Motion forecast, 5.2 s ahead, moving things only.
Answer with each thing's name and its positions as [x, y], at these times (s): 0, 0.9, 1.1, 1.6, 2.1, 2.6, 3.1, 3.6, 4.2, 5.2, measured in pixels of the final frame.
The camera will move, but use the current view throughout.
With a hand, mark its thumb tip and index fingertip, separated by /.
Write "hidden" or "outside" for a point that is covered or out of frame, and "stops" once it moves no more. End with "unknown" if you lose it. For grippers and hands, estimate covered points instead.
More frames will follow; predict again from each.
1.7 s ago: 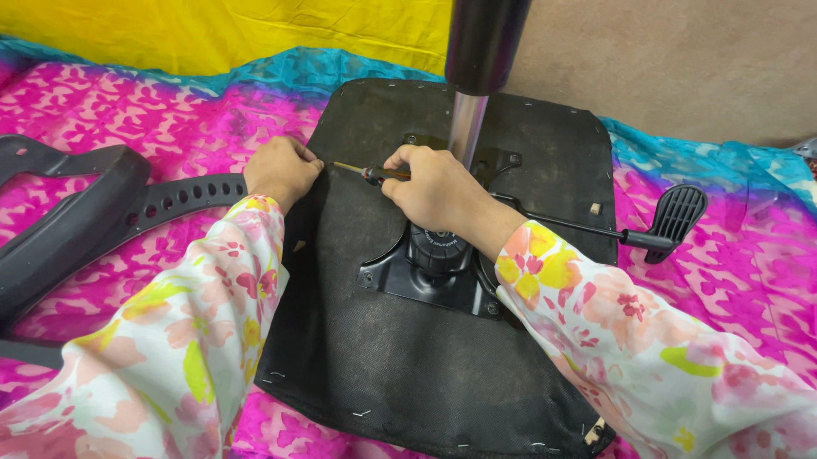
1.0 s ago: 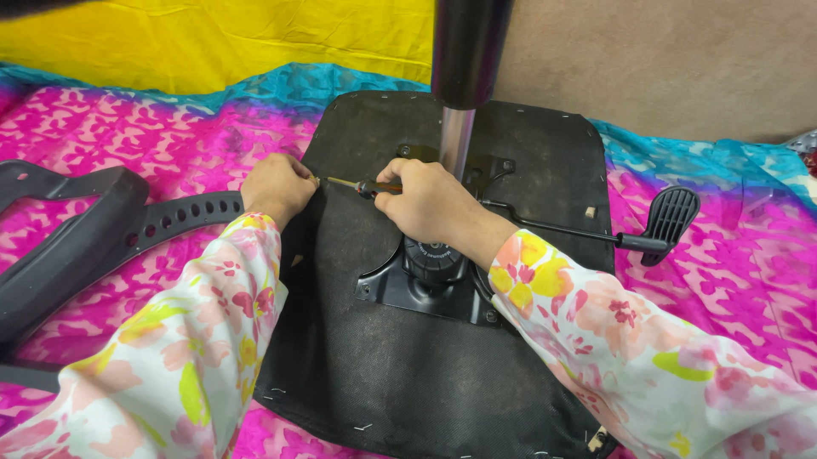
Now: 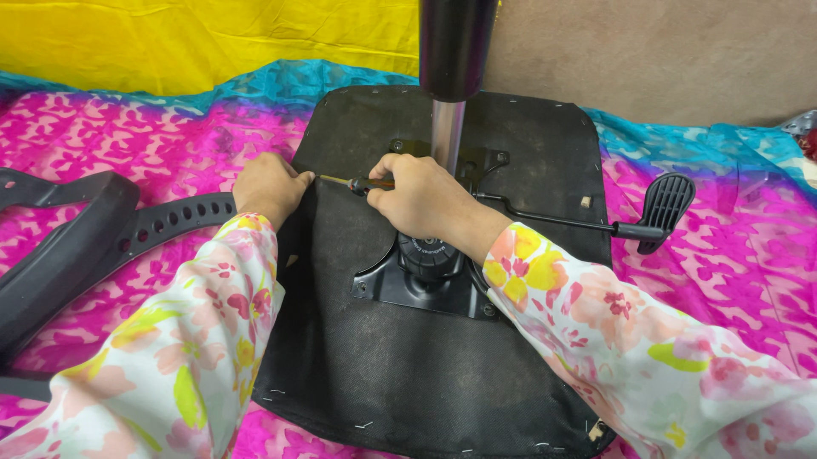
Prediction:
left hand: [311, 177]/[292, 182] [313, 178]/[292, 182] [317, 173]/[284, 175] [312, 180]/[300, 180] [310, 177]/[294, 165] [300, 180]/[302, 176] [310, 176]/[286, 179] [304, 184]/[298, 175] [313, 178]/[289, 177] [312, 179]/[298, 181]

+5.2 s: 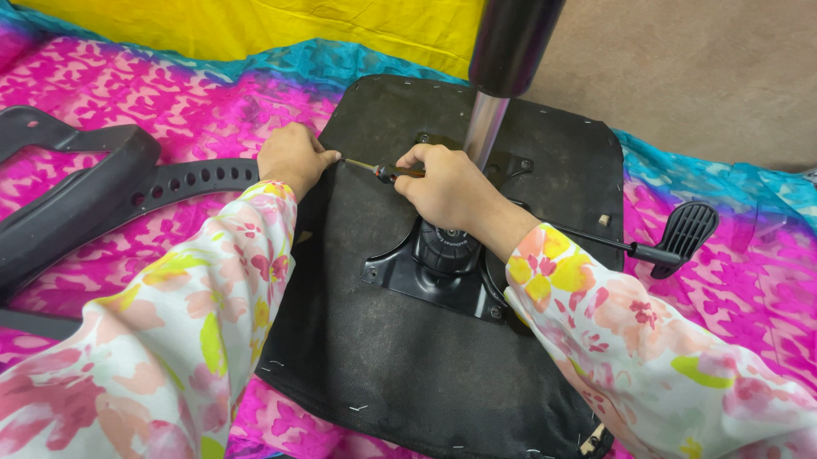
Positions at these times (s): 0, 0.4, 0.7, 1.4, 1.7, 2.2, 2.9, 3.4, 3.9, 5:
screwdriver with red and black handle: [386, 172] [386, 172] [386, 172] [386, 172] [387, 173] [386, 173] [392, 150] [469, 177] [641, 282] [596, 315]
small metal screw: hidden hidden hidden hidden hidden hidden [330, 123] [341, 162] [517, 291] hidden
left hand: [336, 158]/[321, 157] [338, 150]/[318, 143] [327, 158]/[325, 156] [325, 162]/[327, 159] [329, 160]/[324, 155] [337, 145]/[306, 147] [329, 125]/[318, 141] [337, 154]/[333, 146] [513, 299]/[509, 278] [558, 335]/[535, 288]
right hand: [398, 183]/[405, 167] [399, 183]/[405, 167] [398, 182]/[406, 167] [399, 183]/[405, 169] [400, 184]/[405, 168] [399, 184]/[405, 169] [405, 164]/[410, 146] [487, 207]/[492, 168] [627, 324]/[637, 292] [584, 337]/[598, 330]

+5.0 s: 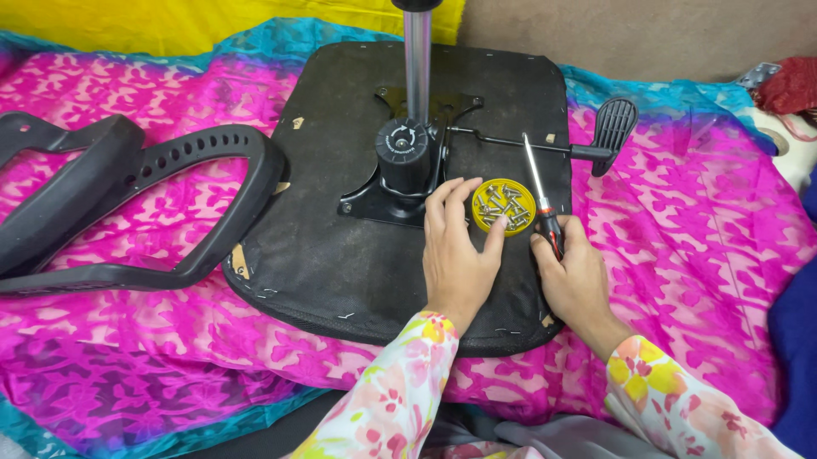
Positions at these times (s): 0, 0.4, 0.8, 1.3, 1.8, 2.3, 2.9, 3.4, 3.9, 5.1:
screwdriver with red and black handle: [546, 217] [537, 225] [394, 243] [370, 252] [369, 255] [366, 255] [384, 237] [349, 192] [346, 192] [335, 163]
black plastic loop armrest: [140, 172] [140, 172] [140, 172] [113, 185] [122, 184] [116, 186] [131, 207] [125, 224] [120, 224] [97, 154]
left hand: [503, 222]/[476, 183] [386, 244]/[342, 201] [311, 265]/[239, 226] [259, 261]/[194, 238] [267, 238]/[219, 228] [261, 208]/[228, 219] [275, 238]/[237, 242] [316, 285]/[276, 281] [307, 270]/[263, 278] [237, 123]/[205, 158]
right hand: [538, 237]/[551, 232] [512, 237]/[518, 245] [381, 257]/[395, 278] [359, 266]/[377, 283] [356, 269]/[378, 285] [356, 273]/[377, 284] [364, 251]/[371, 264] [307, 212]/[338, 221] [304, 209]/[332, 213] [308, 162]/[314, 180]

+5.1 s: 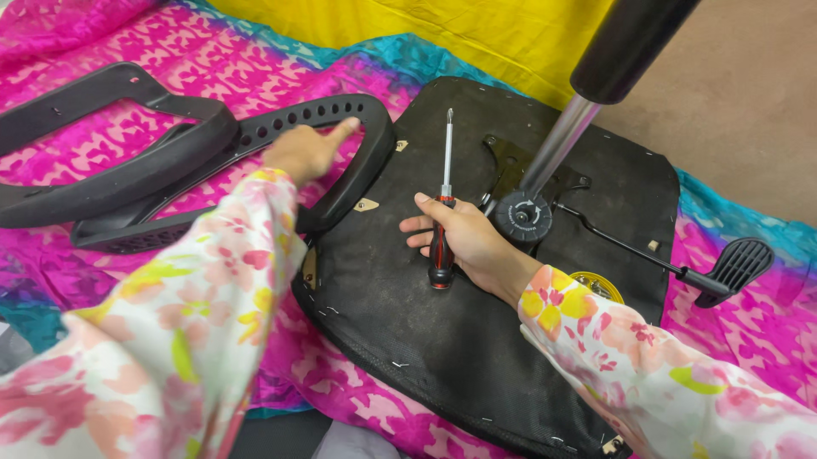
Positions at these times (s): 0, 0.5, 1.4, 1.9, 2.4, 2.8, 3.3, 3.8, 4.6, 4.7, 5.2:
screwdriver with red and black handle: [446, 200] [444, 213] [455, 228] [497, 228] [443, 288] [423, 289] [415, 296] [450, 306] [460, 276] [460, 263] [455, 266]
black plastic loop armrest: [115, 182] [108, 173] [136, 101] [312, 208] [326, 218] [261, 222] [208, 319] [248, 283] [286, 241] [286, 239] [285, 230]
left hand: [349, 126]/[303, 148] [192, 168]/[151, 130] [252, 172]/[213, 131] [326, 338]/[331, 283] [319, 358]/[345, 312] [395, 348]/[359, 282] [421, 323]/[359, 269] [446, 326]/[400, 262] [457, 344]/[416, 262] [458, 338]/[419, 263] [461, 323]/[424, 263]
right hand: [422, 193]/[417, 210] [423, 207]/[416, 226] [434, 228]/[427, 243] [458, 236]/[455, 241] [417, 303]/[415, 295] [403, 309]/[400, 282] [395, 311]/[390, 296] [426, 318]/[426, 303] [462, 316]/[450, 261] [475, 304]/[457, 248] [471, 254]/[481, 209]

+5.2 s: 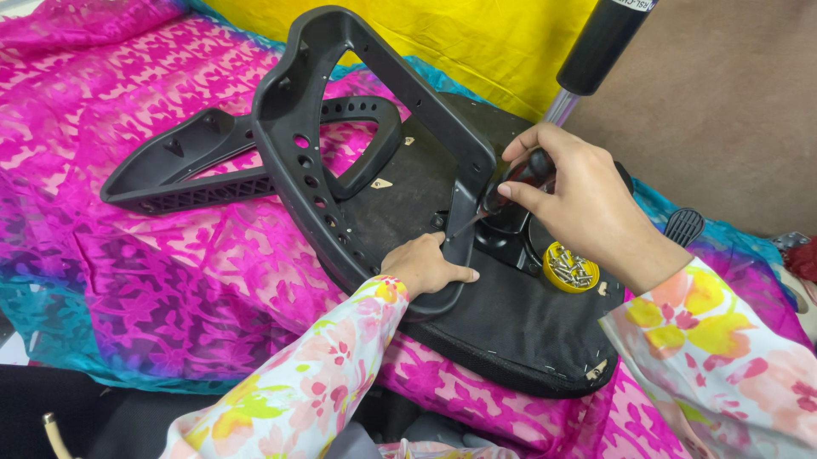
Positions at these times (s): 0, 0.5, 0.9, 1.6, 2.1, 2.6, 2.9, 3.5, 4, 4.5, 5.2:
screwdriver with red and black handle: [493, 201] [485, 197] [477, 194] [479, 191] [475, 192] [481, 195] [485, 190] [483, 190] [473, 193] [472, 192] [480, 189]
right hand: [506, 191]/[514, 159] [488, 178]/[500, 153] [476, 171]/[479, 156] [482, 182]/[490, 160] [468, 166]/[493, 152] [489, 188]/[487, 178] [482, 154]/[501, 145] [484, 164]/[495, 151] [473, 176]/[475, 156] [478, 180]/[469, 161] [478, 164]/[490, 155]

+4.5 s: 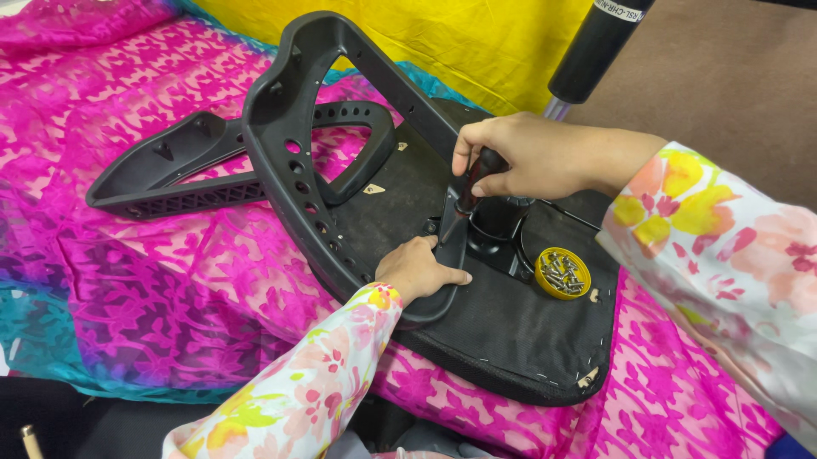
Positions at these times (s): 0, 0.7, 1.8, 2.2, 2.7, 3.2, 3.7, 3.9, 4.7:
right hand: [472, 191]/[463, 173] [472, 175]/[483, 166] [459, 174]/[477, 164] [473, 203]/[463, 173] [478, 201]/[468, 178] [470, 209]/[456, 180] [474, 198]/[471, 177] [473, 202]/[471, 173] [467, 183]/[477, 171]

